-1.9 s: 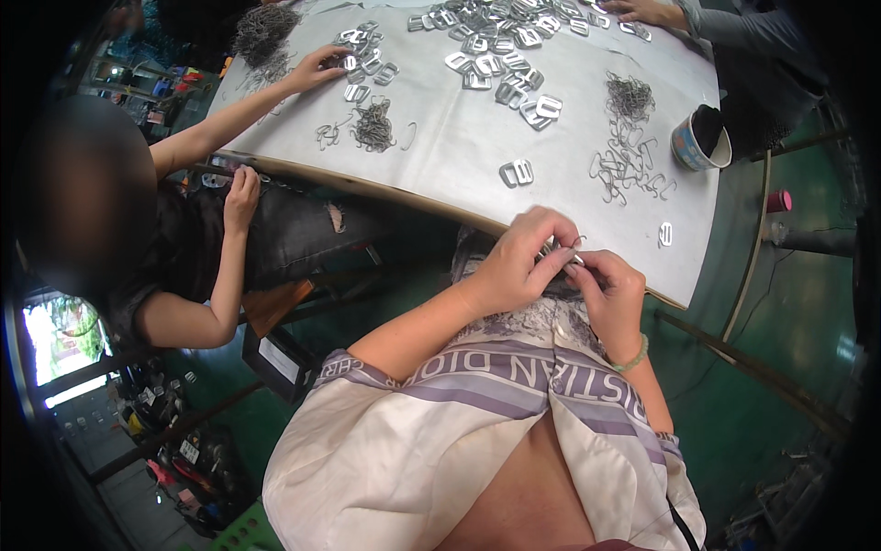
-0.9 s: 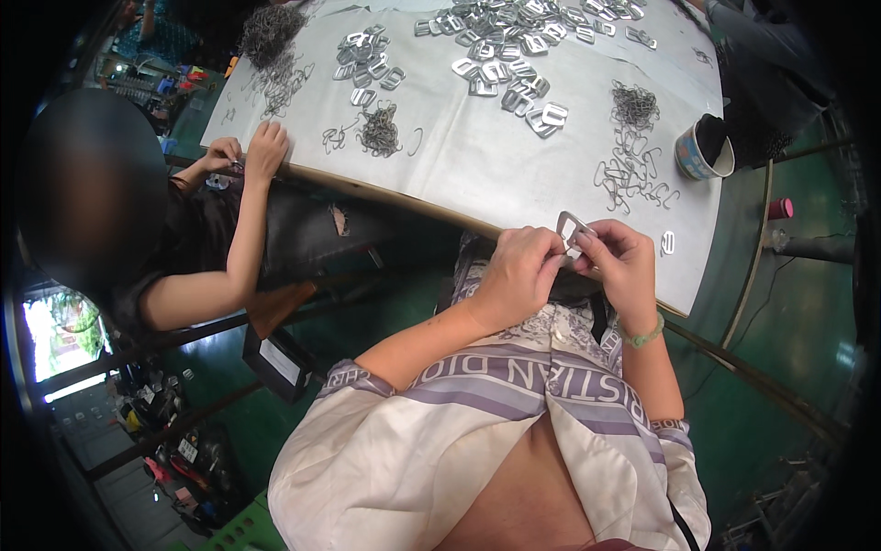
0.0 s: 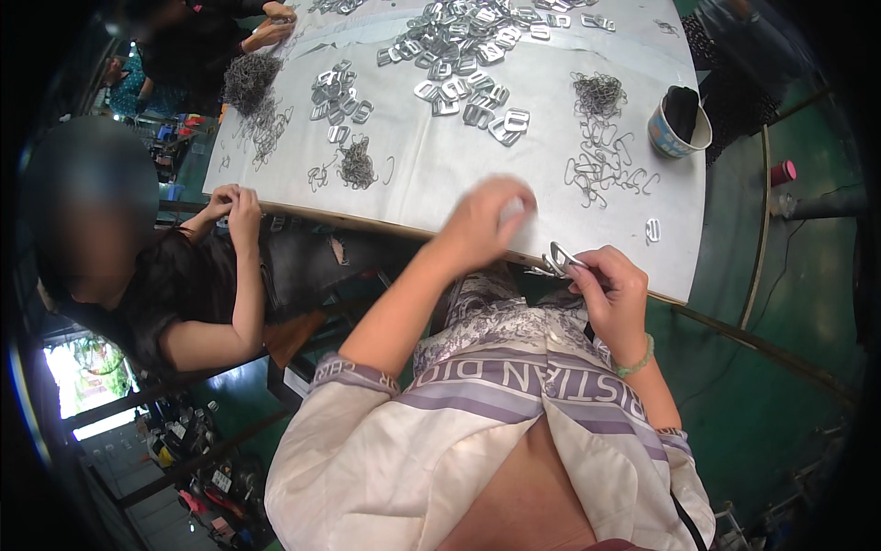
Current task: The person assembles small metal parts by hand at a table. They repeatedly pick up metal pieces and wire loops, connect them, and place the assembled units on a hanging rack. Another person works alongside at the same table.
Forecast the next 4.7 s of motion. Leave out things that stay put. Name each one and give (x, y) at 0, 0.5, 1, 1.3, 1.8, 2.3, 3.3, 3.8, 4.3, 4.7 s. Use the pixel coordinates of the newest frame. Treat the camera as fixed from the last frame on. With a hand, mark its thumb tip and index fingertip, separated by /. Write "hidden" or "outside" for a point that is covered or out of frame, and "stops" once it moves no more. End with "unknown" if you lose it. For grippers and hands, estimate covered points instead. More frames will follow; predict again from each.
chain of metal buckles and wire hooks: (553, 264) (555, 280) (545, 284) (550, 279) (551, 270) (535, 282) (533, 265) (546, 276) (554, 277) (552, 269)
silver metal buckle: (564, 258) (563, 275) (555, 279) (557, 275) (554, 269) (517, 288) hidden hidden hidden hidden
silver metal buckle: hidden (484, 169) (484, 169) (484, 169) (484, 169) (484, 169) (526, 248) (554, 274) (561, 273) (560, 266)
small tangle of wire hooks: (585, 179) (585, 179) (570, 191) (572, 193) (543, 178) (543, 178) (543, 178) (552, 178) (552, 182) (544, 174)
left hand: (523, 210)/(527, 197) (550, 167)/(557, 162) (549, 190)/(556, 186) (562, 185)/(561, 182) (538, 275)/(542, 266) (522, 281)/(528, 274) (526, 274)/(520, 269) (550, 202)/(552, 200) (548, 183)/(547, 181) (542, 201)/(541, 196)
right hand: (573, 269)/(574, 264) (563, 295)/(568, 287) (558, 299)/(561, 290) (563, 294)/(565, 281) (566, 280)/(562, 269) (541, 217)/(542, 201) (547, 256)/(551, 252) (571, 289)/(576, 285) (574, 289)/(579, 286) (572, 282)/(576, 278)

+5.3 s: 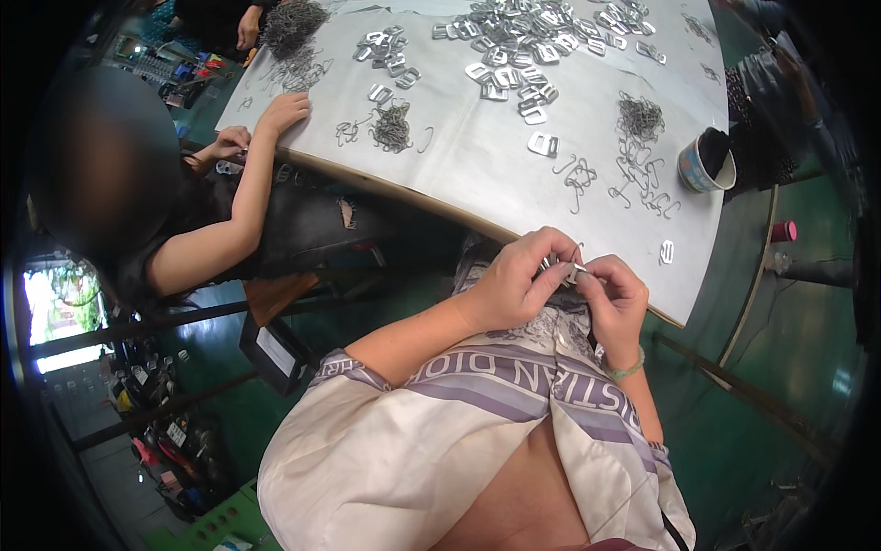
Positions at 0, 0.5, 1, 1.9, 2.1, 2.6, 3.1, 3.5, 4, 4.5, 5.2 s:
chain of metal buckles and wire hooks: (566, 270) (584, 278) (573, 267) (569, 261) (573, 264) (567, 258) (540, 240) (550, 224) (437, 194) (210, 247) (233, 540)
silver metal buckle: (574, 271) (565, 295) (555, 274) hidden hidden hidden hidden hidden hidden hidden hidden
silver metal buckle: (542, 143) (543, 146) (552, 200) (583, 257) (584, 256) (567, 248) (530, 251) (524, 249) (320, 217) (56, 312) outside
left hand: (563, 267)/(566, 259) (561, 287)/(567, 276) (553, 266)/(557, 257) (560, 170)/(560, 169) (572, 177)/(571, 176) (537, 214)/(532, 208) (531, 251)/(525, 241) (522, 240)/(522, 229) (321, 197)/(300, 186) unknown
right hand: (579, 274)/(582, 269) (555, 157)/(556, 140) (575, 189)/(567, 193) (600, 264)/(596, 259) (601, 265)/(596, 260) (586, 258)/(580, 252) (562, 254)/(564, 251) (549, 242)/(551, 236) (528, 210)/(534, 189) (525, 214)/(493, 171) (524, 208)/(496, 162)

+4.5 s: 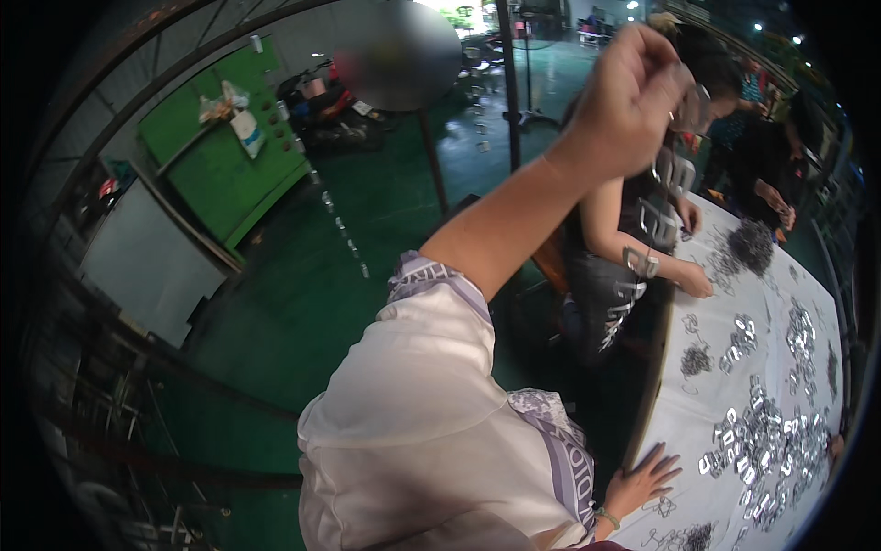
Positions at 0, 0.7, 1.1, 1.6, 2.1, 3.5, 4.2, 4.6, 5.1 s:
chain of metal buckles and wire hooks: (650, 234) (314, 171) (266, 218) (273, 144) (276, 164) (294, 173) (286, 172) (297, 167) (292, 202)
silver metal buckle: (688, 107) (290, 56) hidden hidden hidden hidden hidden hidden hidden
left hand: (677, 72)/(665, 57) outside (188, 52)/(189, 54) (207, 28)/(207, 29) (207, 34)/(208, 33) (219, 11)/(219, 12) (218, 11)/(215, 15) (206, 123)/(204, 126) (351, 286)/(347, 275)

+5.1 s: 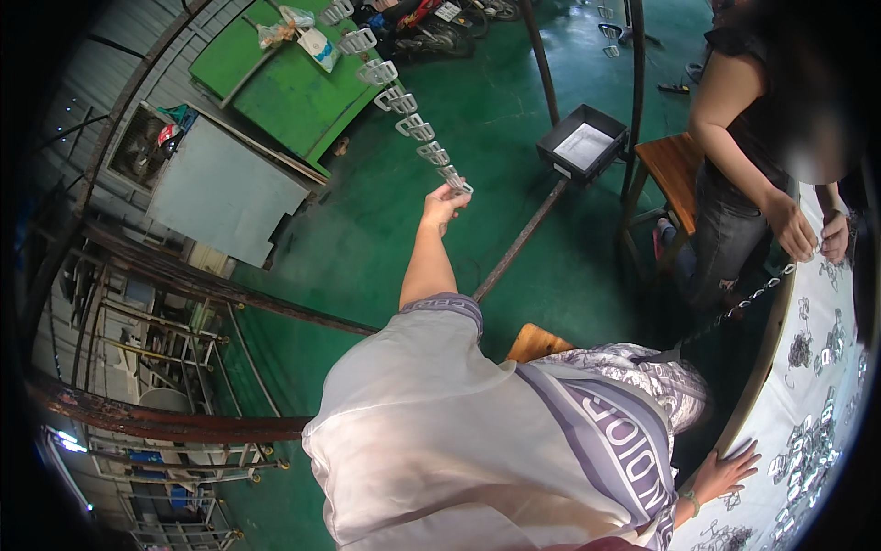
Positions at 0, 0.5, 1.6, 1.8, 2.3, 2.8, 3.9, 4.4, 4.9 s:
chain of metal buckles and wire hooks: (395, 101) (410, 109) (366, 65) (366, 65) hidden hidden hidden hidden hidden
chain of metal buckles and wire hooks: hidden hidden hidden (771, 470) (745, 492) (721, 508) (702, 544) (700, 532) (699, 525)
bunch of silver metal buckles: hidden hidden hidden hidden hidden (804, 459) (774, 459) (763, 443) (776, 454)
left hand: (466, 196)/(461, 182) (450, 180)/(443, 178) (671, 352)/(673, 348) (701, 391)/(704, 387) (718, 456)/(721, 453) (715, 499)/(717, 498) (783, 469)/(799, 454) (792, 463)/(806, 450) (729, 499)/(729, 502)
right hand: (723, 455)/(757, 441) (722, 454)/(757, 440) (730, 454)/(752, 463) (762, 460)/(771, 472) (749, 490)/(750, 492) (713, 517)/(714, 516) outside (694, 540)/(697, 537) (689, 533)/(698, 530)

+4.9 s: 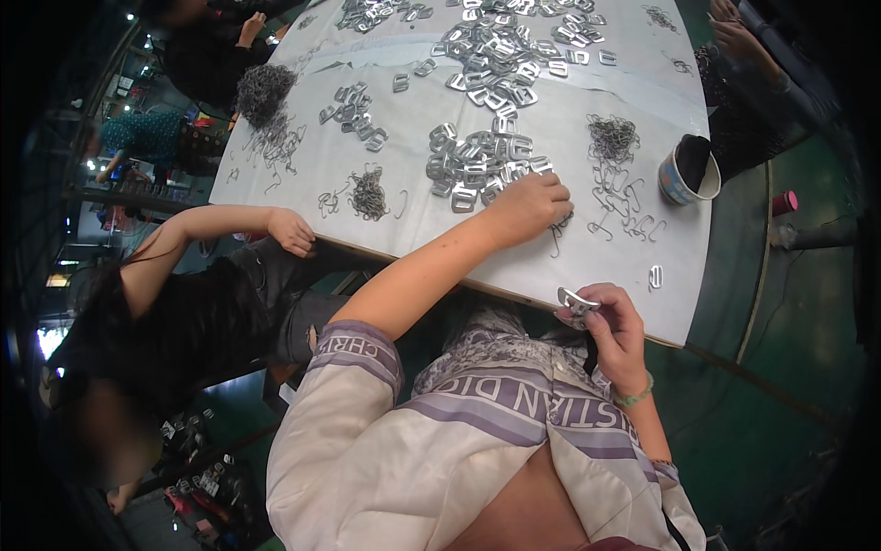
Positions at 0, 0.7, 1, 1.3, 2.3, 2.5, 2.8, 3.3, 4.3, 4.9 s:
chain of metal buckles and wire hooks: (575, 304) (570, 317) (567, 321) (571, 321) (572, 283) (563, 284) (545, 275) (516, 267) (549, 190) (627, 170)
silver metal buckle: hidden hidden hidden hidden (536, 177) (536, 177) (536, 177) (554, 165) (545, 180) (630, 150)
left hand: (551, 214)/(555, 210) (532, 213)/(534, 209) (544, 198)/(541, 196) (567, 243)/(566, 238) (556, 280)/(554, 272) (552, 274)/(551, 266) (533, 262)/(537, 250) (505, 249)/(508, 239) (546, 208)/(538, 198) (563, 251)/(561, 249)
right hand: (588, 314)/(583, 301) (580, 328)/(577, 317) (577, 333)/(571, 319) (579, 332)/(576, 321) (581, 286)/(580, 279) (574, 284)/(572, 275) (570, 253)/(571, 244) (551, 180)/(556, 161) (566, 183)/(559, 178) (649, 158)/(643, 151)

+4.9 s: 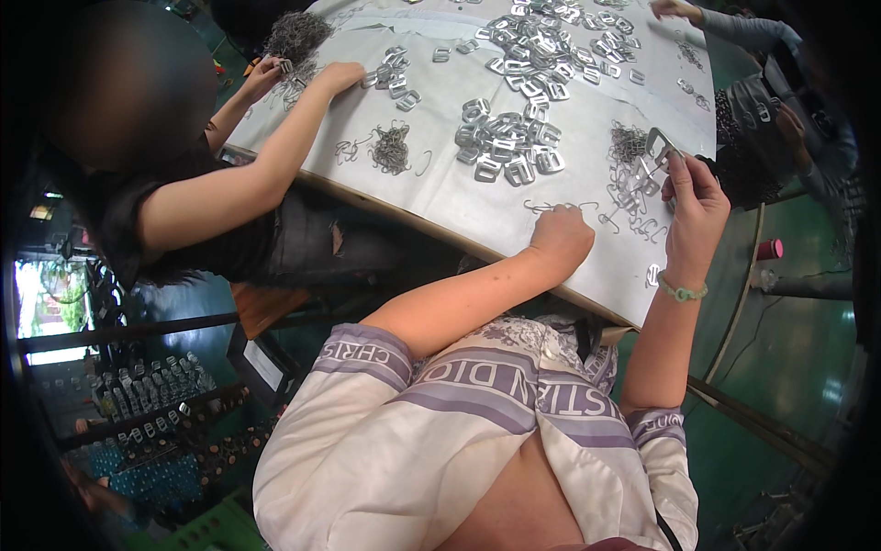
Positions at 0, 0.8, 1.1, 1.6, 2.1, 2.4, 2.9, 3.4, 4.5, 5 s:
chain of metal buckles and wire hooks: (650, 165) (604, 171) (582, 164) (513, 174) (554, 283) (553, 293) (542, 294) (532, 298) (531, 290) (530, 290)
silver metal buckle: (659, 146) (606, 164) (579, 149) (517, 159) (553, 283) (545, 298) hidden hidden hidden hidden
silver metal buckle: hidden hidden hidden (570, 170) (598, 250) (589, 275) (549, 292) (542, 291) (539, 288) (532, 291)
left hand: (569, 238)/(567, 237) (593, 150)/(589, 143) (561, 135)/(561, 127) (498, 141)/(499, 128) (548, 272)/(555, 262) (543, 288)/(551, 281) (527, 252)/(533, 244) (522, 209)/(524, 208) (527, 275)/(527, 267) (519, 287)/(527, 279)
right hand: (671, 158)/(666, 153) (614, 165)/(607, 162) (600, 153)/(596, 146) (559, 171)/(570, 162) (584, 270)/(587, 261) (585, 297)/(594, 284) (560, 310)/(564, 300) (549, 310)/(554, 302) (542, 302)/(547, 294) (553, 262)/(556, 255)

